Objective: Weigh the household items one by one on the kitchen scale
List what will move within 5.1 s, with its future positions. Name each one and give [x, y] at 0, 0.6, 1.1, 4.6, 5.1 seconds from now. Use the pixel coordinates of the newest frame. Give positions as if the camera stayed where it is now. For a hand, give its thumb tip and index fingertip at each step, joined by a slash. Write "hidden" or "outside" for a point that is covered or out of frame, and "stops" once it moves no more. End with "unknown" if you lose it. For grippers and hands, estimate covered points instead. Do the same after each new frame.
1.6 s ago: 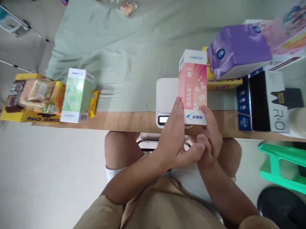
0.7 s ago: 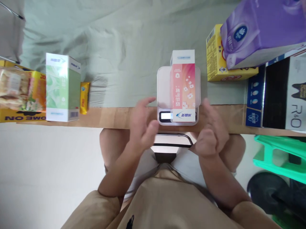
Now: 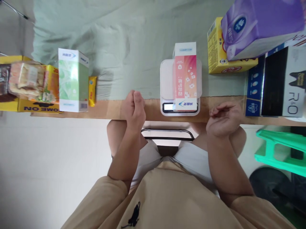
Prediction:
silver and black R&O box: [284, 83] [284, 83] [284, 83] [284, 83] [305, 100]
left hand: [140, 90]/[139, 107] [142, 110]/[140, 118] [159, 104]/[160, 118] [302, 134]/[284, 96] outside/[305, 118]
right hand: [232, 109]/[218, 111] [232, 104]/[222, 106] [231, 105]/[219, 108] [288, 120]/outside [299, 146]/[296, 122]

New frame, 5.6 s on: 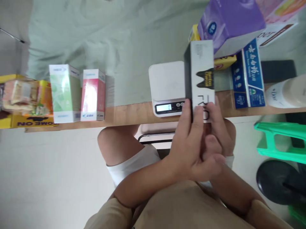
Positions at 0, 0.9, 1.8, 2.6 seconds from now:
silver and black R&O box: [200, 81] [170, 80] stops
left hand: [226, 160]/[204, 105] [162, 117]/[159, 96] unknown
right hand: [209, 139]/[212, 110] [202, 102]/[193, 87] [213, 84]/[204, 95] [211, 86]/[204, 95]

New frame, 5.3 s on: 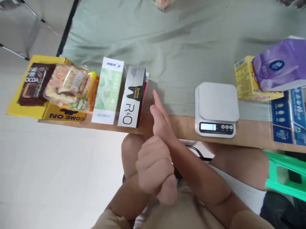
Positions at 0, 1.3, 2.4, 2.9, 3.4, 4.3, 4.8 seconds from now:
blue toothpaste box: [289, 117] [289, 117] [305, 105] outside [251, 98] [242, 99] [242, 99]
left hand: [171, 178]/[166, 182] [194, 149]/[186, 156] outside/[305, 114] outside unknown
right hand: [148, 105]/[148, 90] [273, 160]/[246, 139] outside/[305, 122] outside [256, 160]/[265, 126] [276, 141]/[264, 126] [296, 134]/[267, 134]

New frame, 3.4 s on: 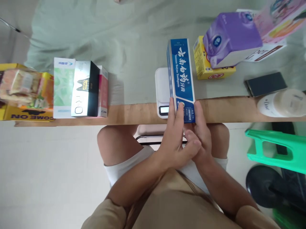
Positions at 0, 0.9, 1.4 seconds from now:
right hand: [184, 131]/[195, 101] [207, 113]/[203, 102] [231, 105]/[215, 110]

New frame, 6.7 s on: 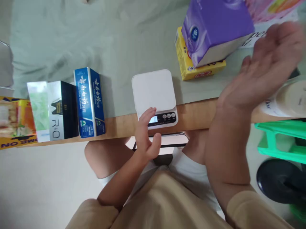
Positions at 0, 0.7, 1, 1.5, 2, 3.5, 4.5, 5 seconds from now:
purple tissue pack: [216, 29] [223, 19] [220, 24] [178, 49] [153, 92] [159, 89] [149, 92] [60, 108]
left hand: [158, 136]/[155, 114] [203, 37]/[196, 24] [210, 42]/[201, 29] [164, 100]/[157, 63] [135, 129]/[133, 100] [108, 110]/[114, 120] [116, 138]/[126, 97] outside
right hand: [235, 47]/[225, 36] [251, 45]/[237, 29] [224, 55]/[231, 29] [212, 85]/[204, 53] [185, 106]/[173, 101] [227, 82]/[202, 91] [163, 113]/[152, 89] [49, 135]/[44, 110]

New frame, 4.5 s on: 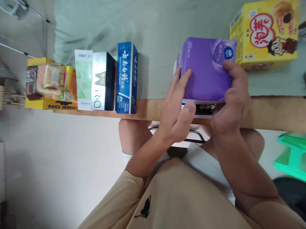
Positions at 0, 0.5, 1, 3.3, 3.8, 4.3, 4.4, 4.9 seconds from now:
purple tissue pack: [207, 69] [113, 72] [119, 72] [116, 71] stops
yellow puff snack box: [265, 34] [265, 34] [265, 34] outside [214, 62] [209, 68] stops
left hand: [185, 107]/[196, 67] [16, 94]/[72, 67] [7, 110]/[51, 89] outside [200, 95]/[199, 66] [188, 94]/[187, 70] [171, 99]/[171, 92] [171, 106]/[156, 121]
right hand: [230, 92]/[228, 61] [116, 92]/[108, 67] [117, 90]/[113, 61] outside unknown

